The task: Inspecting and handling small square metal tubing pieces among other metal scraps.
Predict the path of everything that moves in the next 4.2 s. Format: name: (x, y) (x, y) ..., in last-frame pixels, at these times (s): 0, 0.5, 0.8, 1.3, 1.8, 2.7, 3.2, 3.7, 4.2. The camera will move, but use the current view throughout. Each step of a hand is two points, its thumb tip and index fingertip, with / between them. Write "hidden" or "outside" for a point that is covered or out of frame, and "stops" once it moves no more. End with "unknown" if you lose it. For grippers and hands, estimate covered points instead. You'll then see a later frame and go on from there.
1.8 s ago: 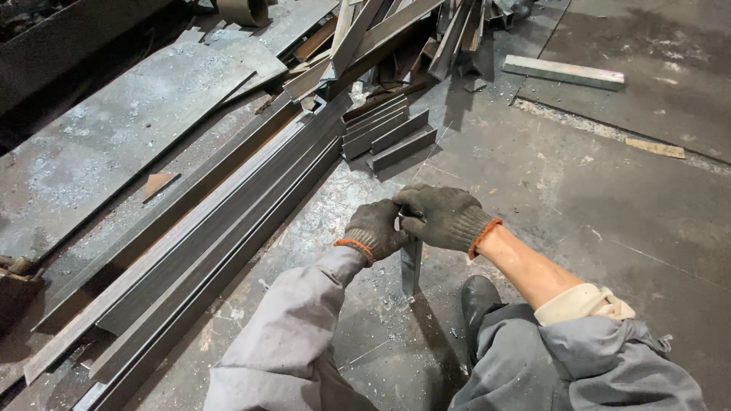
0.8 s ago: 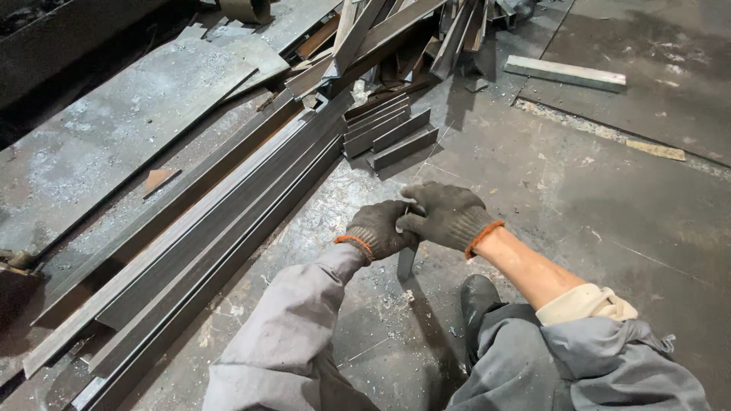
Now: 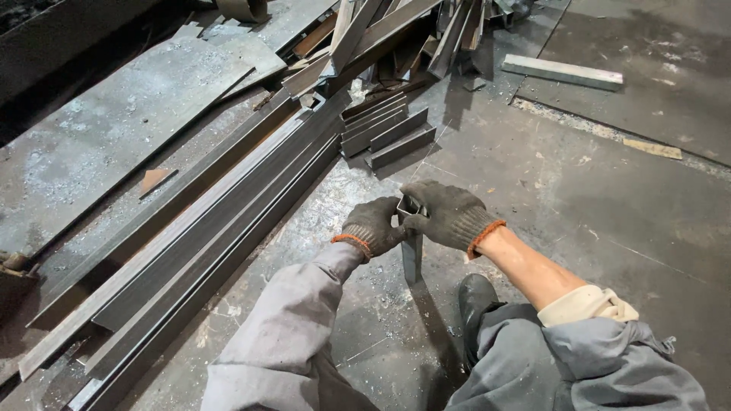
gray square metal tube: (411, 243) (412, 243) (412, 250) (410, 247) (409, 248) (403, 252) (400, 262) stops
left hand: (415, 231)/(398, 211) (418, 235)/(409, 214) (414, 233)/(406, 210) (411, 234)/(397, 214) (412, 236)/(403, 213) (416, 231)/(401, 221) (423, 244)/(407, 220) (420, 245)/(405, 223) (422, 253)/(409, 229)
right hand: (408, 223)/(407, 187) (404, 226)/(409, 182) (400, 220)/(412, 178) (405, 225)/(400, 197) (400, 225)/(401, 195) (394, 232)/(388, 195) (396, 237)/(399, 205) (410, 237)/(408, 210) (399, 243)/(401, 203)

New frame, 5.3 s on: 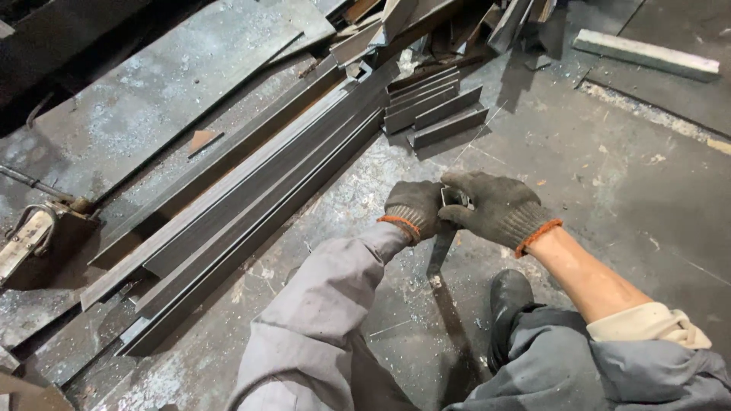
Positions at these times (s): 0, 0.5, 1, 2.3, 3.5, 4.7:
gray square metal tube: (444, 236) (444, 236) (442, 235) (425, 249) stops
left hand: (456, 226)/(445, 204) (460, 228)/(450, 207) (453, 227)/(443, 208) (450, 238)/(442, 213) (448, 242)/(437, 222) (449, 239)/(430, 216)

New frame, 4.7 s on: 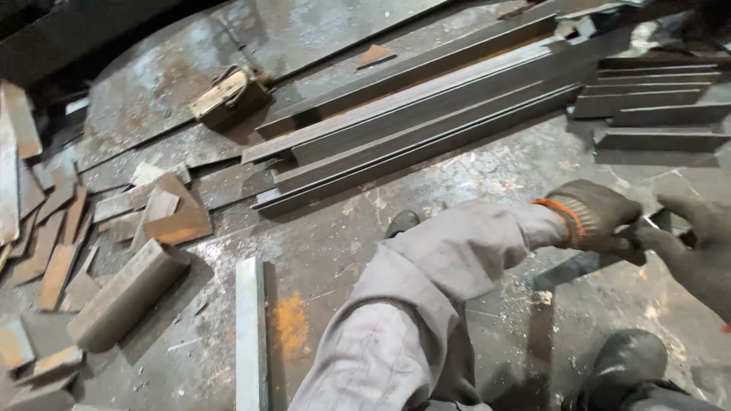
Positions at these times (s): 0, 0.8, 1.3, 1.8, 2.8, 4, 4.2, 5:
gray square metal tube: (594, 260) (617, 264) (618, 261) (631, 267) (636, 256) (637, 247) (638, 248) (632, 254)
left hand: (642, 267)/(626, 232) (643, 264)/(658, 227) (652, 267)/(649, 232) (651, 265)/(651, 238) (668, 234)/(672, 195) (670, 210)/(707, 146) (668, 211)/(708, 155) (649, 214)/(713, 162)
right hand: (638, 232)/(660, 204) (649, 241)/(681, 210) (650, 249)/(665, 196) (646, 240)/(678, 196) (677, 214)/(698, 178) (695, 224)/(715, 146) (698, 226)/(722, 148) (682, 224)/(717, 173)

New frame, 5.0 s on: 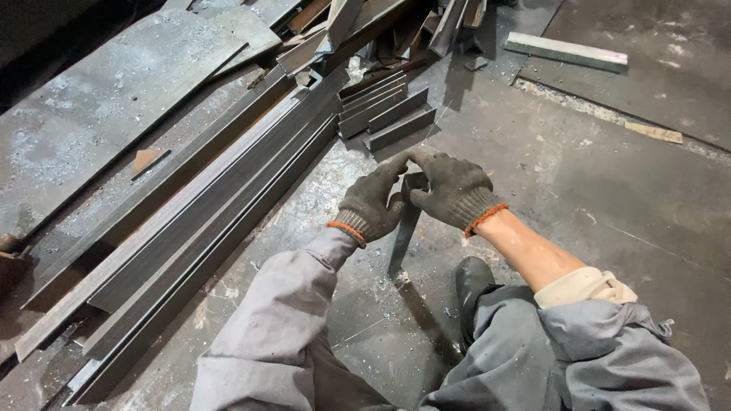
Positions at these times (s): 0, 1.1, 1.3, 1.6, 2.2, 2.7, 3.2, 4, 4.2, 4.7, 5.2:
left hand: (398, 198)/(404, 151) (414, 200)/(407, 163) (420, 200)/(407, 179) (409, 197)/(407, 185) (412, 195)/(417, 183) (427, 204)/(426, 160) (430, 211)/(417, 151) (425, 211)/(416, 158) (418, 204)/(417, 160) (430, 216)/(412, 160) (427, 215)/(413, 160)
right hand: (413, 195)/(409, 156) (414, 186)/(412, 160) (412, 189)/(410, 158) (420, 191)/(402, 149) (420, 189)/(411, 147) (415, 194)/(418, 143) (413, 197)/(423, 134) (412, 192)/(417, 150) (414, 194)/(414, 146) (409, 201)/(415, 171) (412, 207)/(413, 156)

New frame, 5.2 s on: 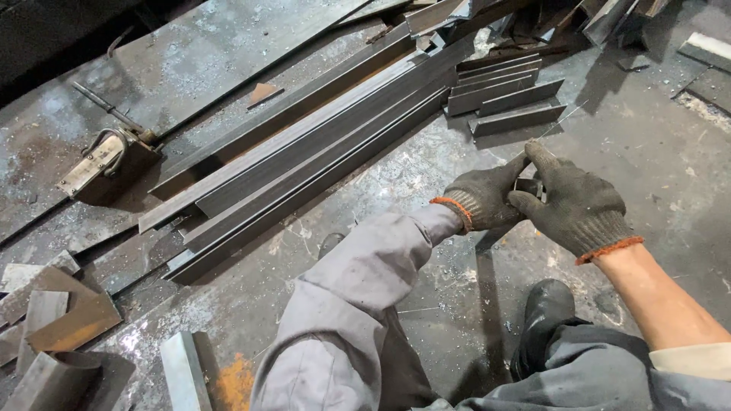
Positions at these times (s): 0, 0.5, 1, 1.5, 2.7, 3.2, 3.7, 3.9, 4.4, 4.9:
gray square metal tube: (499, 227) (510, 219) (514, 215) (519, 220) (516, 226) (516, 229) (513, 230) (511, 229) (512, 229) (491, 213)
left hand: (527, 214)/(530, 151) (520, 210)/(524, 171) (520, 211)/(508, 180) (518, 208)/(504, 175) (518, 213)/(511, 183) (514, 213)/(512, 181) (517, 209)/(509, 180) (520, 208)/(507, 181) (522, 210)/(508, 184) (521, 196)/(502, 173)
right hand: (515, 201)/(535, 146) (510, 186)/(541, 157) (514, 196)/(518, 153) (512, 196)/(531, 153) (514, 199)/(513, 157) (513, 199)/(526, 156) (511, 200)/(522, 161) (519, 198)/(518, 160) (520, 197)/(517, 164) (517, 189)/(518, 162)

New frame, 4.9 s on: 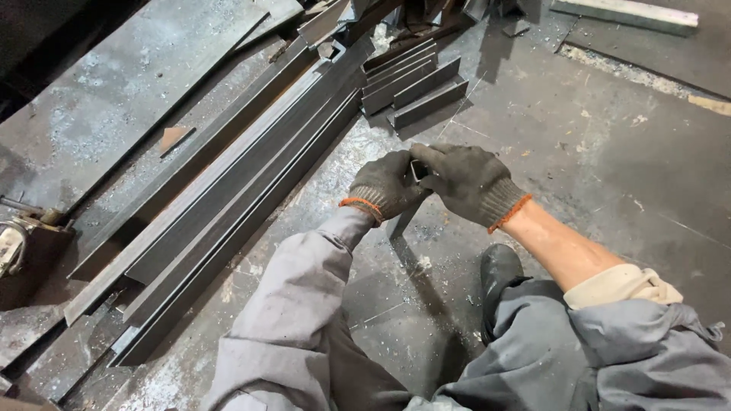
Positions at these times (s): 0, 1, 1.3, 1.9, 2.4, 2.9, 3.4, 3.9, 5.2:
gray square metal tube: (409, 210) (426, 228) (420, 233) (414, 230) (415, 232) (414, 231) (413, 227) (414, 234) (414, 233)
left hand: (431, 187)/(412, 169) (428, 231)/(428, 210) (439, 206)/(432, 197) (435, 211)/(429, 201) (436, 206)/(432, 194) (438, 198)/(435, 184) (421, 198)/(416, 200) (433, 210)/(426, 209) (441, 192)/(436, 185)
right hand: (422, 182)/(416, 157) (411, 182)/(408, 146) (406, 195)/(406, 145) (382, 204)/(383, 159) (394, 197)/(388, 152) (399, 197)/(398, 150) (403, 190)/(404, 149) (397, 201)/(409, 154) (407, 198)/(415, 153)

